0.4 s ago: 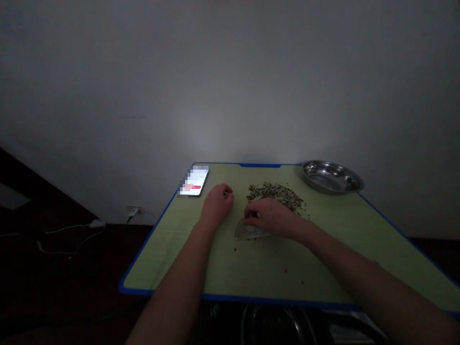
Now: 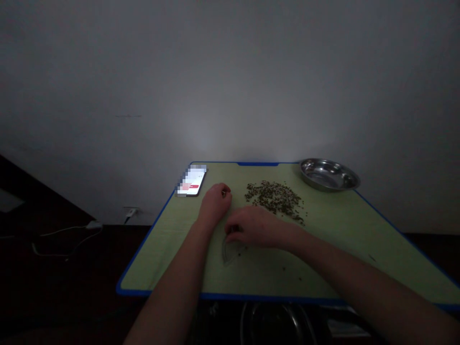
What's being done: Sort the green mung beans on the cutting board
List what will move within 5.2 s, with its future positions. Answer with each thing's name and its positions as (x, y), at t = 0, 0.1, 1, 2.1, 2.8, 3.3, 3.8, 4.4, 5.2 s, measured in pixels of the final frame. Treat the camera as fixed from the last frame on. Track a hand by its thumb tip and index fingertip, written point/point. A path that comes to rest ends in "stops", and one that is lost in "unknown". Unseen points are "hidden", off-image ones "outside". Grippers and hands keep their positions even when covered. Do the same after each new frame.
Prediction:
clear plastic semicircular scraper: (231, 249) (234, 253) (251, 263) (295, 246) (294, 227) (295, 217) (287, 260) (279, 276) (282, 281)
right hand: (228, 239)/(228, 238) (230, 244)/(229, 241) (247, 256)/(248, 251) (295, 236)/(294, 241) (296, 218)/(295, 223) (294, 210)/(294, 215) (282, 246)/(284, 250) (275, 259)/(276, 262) (277, 265)/(275, 270)

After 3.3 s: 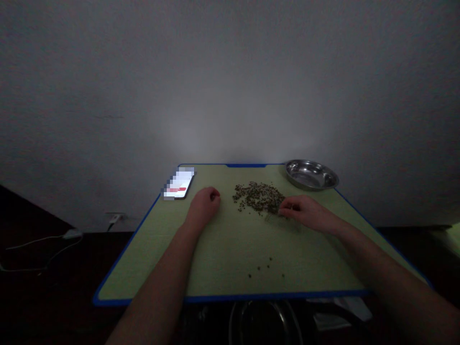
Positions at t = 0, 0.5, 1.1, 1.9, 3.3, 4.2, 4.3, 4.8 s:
clear plastic semicircular scraper: (280, 217) (273, 259) (265, 276) (266, 281) (279, 189) (271, 194) (280, 190) (291, 192)
right hand: (279, 210)/(280, 215) (268, 246)/(269, 250) (261, 259)/(262, 262) (262, 265)/(261, 270) (284, 185)/(283, 186) (275, 192)/(269, 187) (283, 189)/(276, 184) (293, 190)/(289, 185)

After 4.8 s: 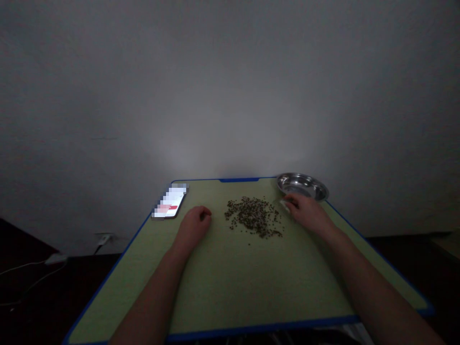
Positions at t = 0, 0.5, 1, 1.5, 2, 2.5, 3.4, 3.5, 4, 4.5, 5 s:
clear plastic semicircular scraper: (285, 206) (284, 209) (277, 223) (276, 226) (268, 222) (265, 223) (268, 222) (266, 222) (261, 229) (262, 230) (266, 232)
right hand: (287, 204)/(283, 199) (287, 205)/(284, 202) (276, 214)/(275, 217) (274, 220)/(274, 225) (267, 218)/(267, 221) (265, 222)/(265, 226) (268, 217)/(268, 221) (267, 217)/(266, 220) (259, 221)/(258, 225) (261, 224)/(260, 227) (265, 226)/(266, 231)

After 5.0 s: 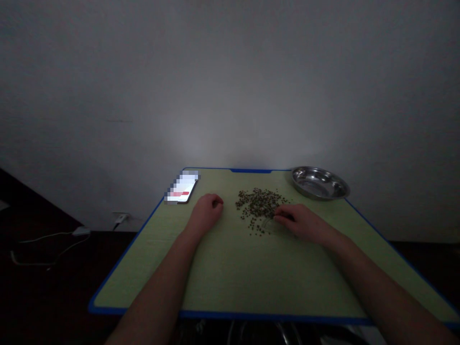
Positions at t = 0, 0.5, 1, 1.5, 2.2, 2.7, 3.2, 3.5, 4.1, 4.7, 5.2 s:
clear plastic semicircular scraper: (277, 223) (274, 223) (270, 223) (269, 223) (269, 219) (269, 216) (268, 217) (269, 216) (260, 218) (258, 223) (258, 227)
right hand: (276, 218)/(276, 223) (273, 217)/(273, 221) (270, 217)/(269, 222) (268, 217)/(266, 220) (269, 213)/(268, 217) (270, 211)/(269, 213) (268, 211)/(268, 214) (268, 210)/(268, 215) (260, 208)/(261, 210) (256, 213)/(255, 215) (256, 218)/(254, 221)

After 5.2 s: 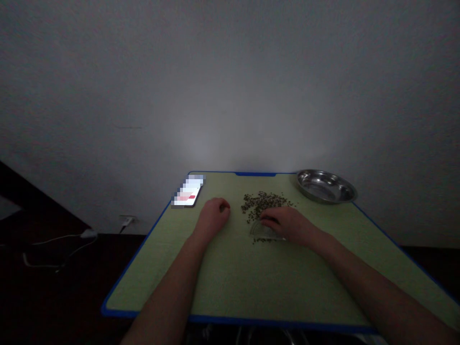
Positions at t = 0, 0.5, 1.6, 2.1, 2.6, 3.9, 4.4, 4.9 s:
clear plastic semicircular scraper: (264, 231) (267, 238) (283, 242) (281, 242) (285, 242) (281, 243) (273, 236) (258, 228)
right hand: (262, 221)/(261, 224) (263, 228)/(261, 231) (276, 231)/(277, 236) (275, 235)/(273, 237) (281, 234)/(282, 239) (275, 232)/(280, 238) (271, 227)/(272, 232) (255, 221)/(258, 223)

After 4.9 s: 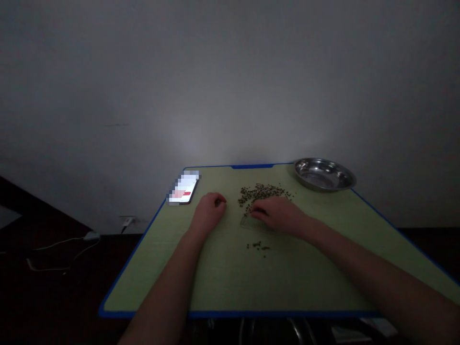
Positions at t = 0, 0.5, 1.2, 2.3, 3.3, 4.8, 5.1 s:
clear plastic semicircular scraper: (255, 221) (252, 237) (266, 276) (277, 293) (326, 216) (284, 194) (296, 199)
right hand: (252, 214)/(255, 216) (247, 229)/(247, 230) (257, 263)/(256, 263) (268, 280)/(268, 285) (323, 208)/(317, 206) (289, 189)/(283, 192) (296, 196)/(294, 199)

